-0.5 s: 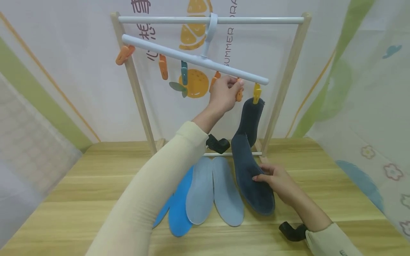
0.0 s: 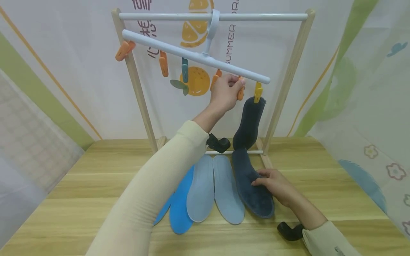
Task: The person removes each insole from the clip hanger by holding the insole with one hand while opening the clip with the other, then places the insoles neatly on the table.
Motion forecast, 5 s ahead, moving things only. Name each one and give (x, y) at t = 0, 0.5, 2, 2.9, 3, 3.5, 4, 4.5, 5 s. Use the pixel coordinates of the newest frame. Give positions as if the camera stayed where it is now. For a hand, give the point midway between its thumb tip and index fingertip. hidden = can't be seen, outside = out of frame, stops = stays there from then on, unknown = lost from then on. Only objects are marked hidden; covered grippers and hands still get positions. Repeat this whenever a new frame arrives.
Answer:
dark navy insole: (249, 124) (249, 124) (249, 124) (265, 126) (265, 126) (269, 131) (276, 132) (277, 135) (279, 136)
white clip hanger with colored clips: (202, 59) (201, 58) (210, 60) (211, 61) (211, 61) (205, 61) stops
left hand: (240, 82) (239, 83) (251, 83) (252, 83) (252, 84) (247, 81) (247, 85) (252, 96) (261, 85)
right hand: (248, 182) (246, 191) (260, 142) (258, 139) (259, 139) (261, 140) (265, 141) (264, 143) (263, 148)

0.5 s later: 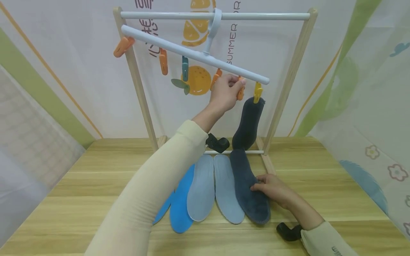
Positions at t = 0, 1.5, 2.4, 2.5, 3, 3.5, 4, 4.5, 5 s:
dark navy insole: (248, 124) (248, 124) (263, 126) (264, 126) (265, 131) (271, 132) stops
white clip hanger with colored clips: (202, 57) (212, 60) (213, 61) (213, 60) (206, 60) stops
left hand: (240, 82) (252, 83) (254, 83) (253, 83) (248, 81) (249, 85) (254, 96) (262, 85) (270, 77)
right hand: (247, 191) (261, 142) (259, 139) (260, 139) (262, 140) (266, 141) (265, 143) (264, 148) (265, 150)

